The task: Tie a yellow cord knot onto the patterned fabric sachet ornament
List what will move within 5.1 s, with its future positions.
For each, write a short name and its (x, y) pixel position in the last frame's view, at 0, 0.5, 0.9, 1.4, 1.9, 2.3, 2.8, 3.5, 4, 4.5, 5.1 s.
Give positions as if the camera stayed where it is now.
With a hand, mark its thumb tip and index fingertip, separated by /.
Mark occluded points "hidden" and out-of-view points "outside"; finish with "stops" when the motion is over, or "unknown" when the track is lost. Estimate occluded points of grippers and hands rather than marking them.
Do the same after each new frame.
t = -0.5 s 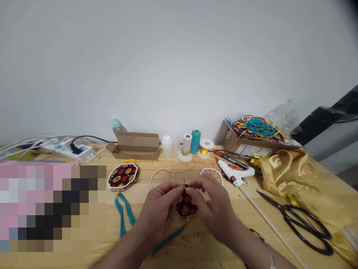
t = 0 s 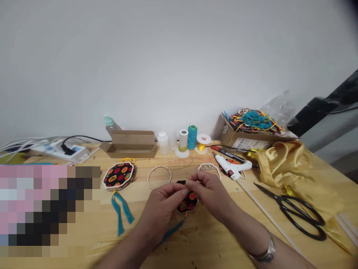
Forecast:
thin yellow cord: (186, 186) (187, 185) (184, 186) (186, 179) (189, 180) (186, 184) (185, 185) (185, 187) (184, 183) (177, 183) (183, 183)
left hand: (190, 190)/(192, 193) (191, 190)/(192, 195) (189, 188)/(191, 192) (180, 186)/(184, 186) (188, 199)/(195, 205) (186, 188)/(188, 182) (189, 189)/(191, 192) (191, 190)/(191, 197) (185, 185)/(185, 187) (179, 180)/(179, 184) (187, 185)/(188, 187)
right hand: (186, 182)/(189, 188) (186, 182)/(190, 187) (187, 187)/(186, 191) (194, 178)/(195, 184) (191, 177)/(194, 184) (188, 184)/(191, 191) (188, 187)/(189, 190) (187, 188)/(189, 190) (189, 183)/(186, 183) (182, 209)/(177, 210) (184, 183)/(186, 183)

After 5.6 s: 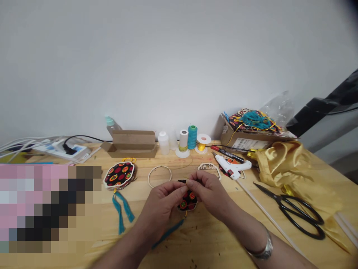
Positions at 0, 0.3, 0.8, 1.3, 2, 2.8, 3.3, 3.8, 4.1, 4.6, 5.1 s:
thin yellow cord: (186, 184) (187, 185) (185, 185) (186, 179) (189, 182) (186, 186) (184, 183) (178, 184) (178, 184) (183, 185) (186, 184)
left hand: (189, 187)/(191, 190) (190, 188)/(191, 190) (188, 187)/(191, 190) (181, 183)/(184, 187) (194, 201)/(196, 207) (190, 188)/(192, 192) (186, 184)/(187, 186) (181, 181)/(181, 185) (180, 181)/(178, 184) (188, 187)/(190, 189) (188, 187)/(191, 189)
right hand: (187, 181)/(189, 187) (187, 181)/(190, 187) (187, 185)/(188, 188) (193, 178)/(195, 184) (190, 179)/(195, 184) (189, 186)/(190, 190) (189, 183)/(186, 184) (183, 209)/(179, 213) (174, 230)/(178, 232) (184, 183)/(186, 186) (188, 181)/(190, 188)

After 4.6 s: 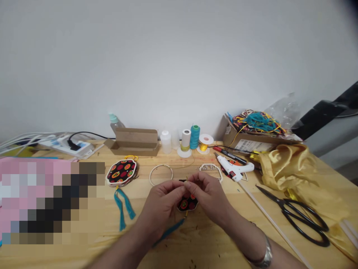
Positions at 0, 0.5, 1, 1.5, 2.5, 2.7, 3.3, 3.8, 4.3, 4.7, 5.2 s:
thin yellow cord: (185, 185) (188, 183) (187, 184) (187, 185) (192, 176) (191, 179) (188, 184) (188, 187) (185, 182) (180, 185) (180, 182)
left hand: (190, 187)/(192, 189) (190, 186)/(193, 189) (190, 186)/(192, 190) (190, 186)/(193, 190) (192, 200)/(198, 204) (194, 199)/(197, 201) (191, 188)/(194, 188) (191, 189)/(191, 196) (186, 182)/(184, 185) (182, 180)/(181, 183) (182, 181)/(180, 182)
right hand: (186, 182)/(188, 186) (189, 181)/(192, 187) (188, 180)/(190, 187) (189, 184)/(191, 189) (194, 175)/(197, 180) (192, 177)/(196, 182) (189, 184)/(192, 188) (188, 187)/(191, 189) (192, 181)/(191, 189) (187, 197)/(184, 200) (179, 212)/(184, 214)

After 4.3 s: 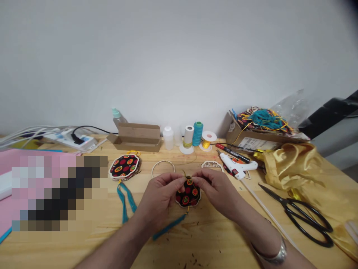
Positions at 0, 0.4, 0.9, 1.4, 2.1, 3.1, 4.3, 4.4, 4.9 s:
thin yellow cord: (187, 178) (182, 180) (182, 178) (188, 182) (191, 179) (191, 175) (196, 176) (195, 175) (190, 181)
left hand: (188, 178)/(187, 181) (184, 175)/(183, 178) (184, 177)/(182, 178) (193, 183)/(194, 186) (193, 181)/(196, 185) (187, 178)/(190, 178) (191, 192)/(194, 197) (192, 193)/(194, 196) (192, 185)/(196, 180)
right hand: (194, 177)/(193, 185) (189, 193)/(185, 196) (180, 207)/(185, 210) (189, 179)/(191, 184) (193, 176)/(196, 184) (195, 176)/(195, 182) (196, 172)/(198, 178) (196, 173)/(200, 179) (192, 180)/(193, 186)

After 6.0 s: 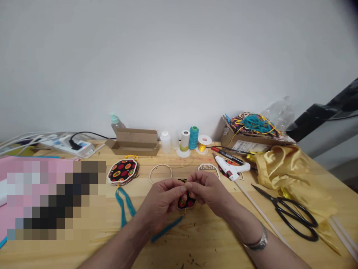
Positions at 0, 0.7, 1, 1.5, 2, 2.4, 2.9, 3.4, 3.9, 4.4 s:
thin yellow cord: (185, 185) (183, 183) (180, 184) (181, 182) (187, 183) (187, 182) (188, 183) (187, 184) (189, 175) (193, 179)
left hand: (188, 187)/(189, 195) (183, 180)/(183, 183) (181, 179)/(181, 182) (182, 179)/(181, 182) (189, 186)/(191, 188) (189, 185)/(190, 189) (190, 186)/(192, 190) (190, 186)/(192, 188) (181, 183)/(184, 184) (187, 191)/(191, 194)
right hand: (185, 184)/(188, 187) (188, 186)/(189, 196) (186, 200)/(183, 203) (182, 201)/(184, 205) (187, 180)/(190, 186) (187, 179)/(192, 186) (189, 179)/(192, 186) (188, 185)/(189, 187) (196, 177)/(195, 181) (197, 175)/(197, 179)

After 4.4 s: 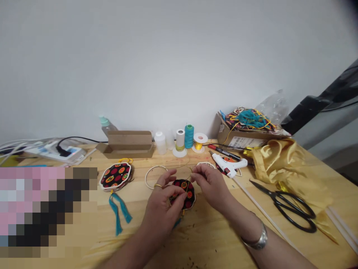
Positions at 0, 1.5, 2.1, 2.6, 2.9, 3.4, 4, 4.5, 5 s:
thin yellow cord: (189, 179) (183, 185) (176, 186) (181, 183) (183, 187) (185, 186) (184, 186) (186, 177) (189, 180)
left hand: (183, 193)/(187, 196) (184, 187)/(187, 190) (179, 182)/(178, 183) (182, 185)/(183, 186) (186, 190)/(189, 192) (186, 189)/(190, 192) (186, 189)/(188, 191) (178, 184)/(182, 186) (189, 200)/(195, 207)
right hand: (193, 175)/(193, 179) (185, 184)/(184, 189) (180, 208)/(177, 210) (185, 182)/(185, 182) (183, 184)/(186, 188) (185, 182)/(188, 187) (186, 188)/(186, 191) (193, 179)/(193, 184) (189, 178)/(192, 183)

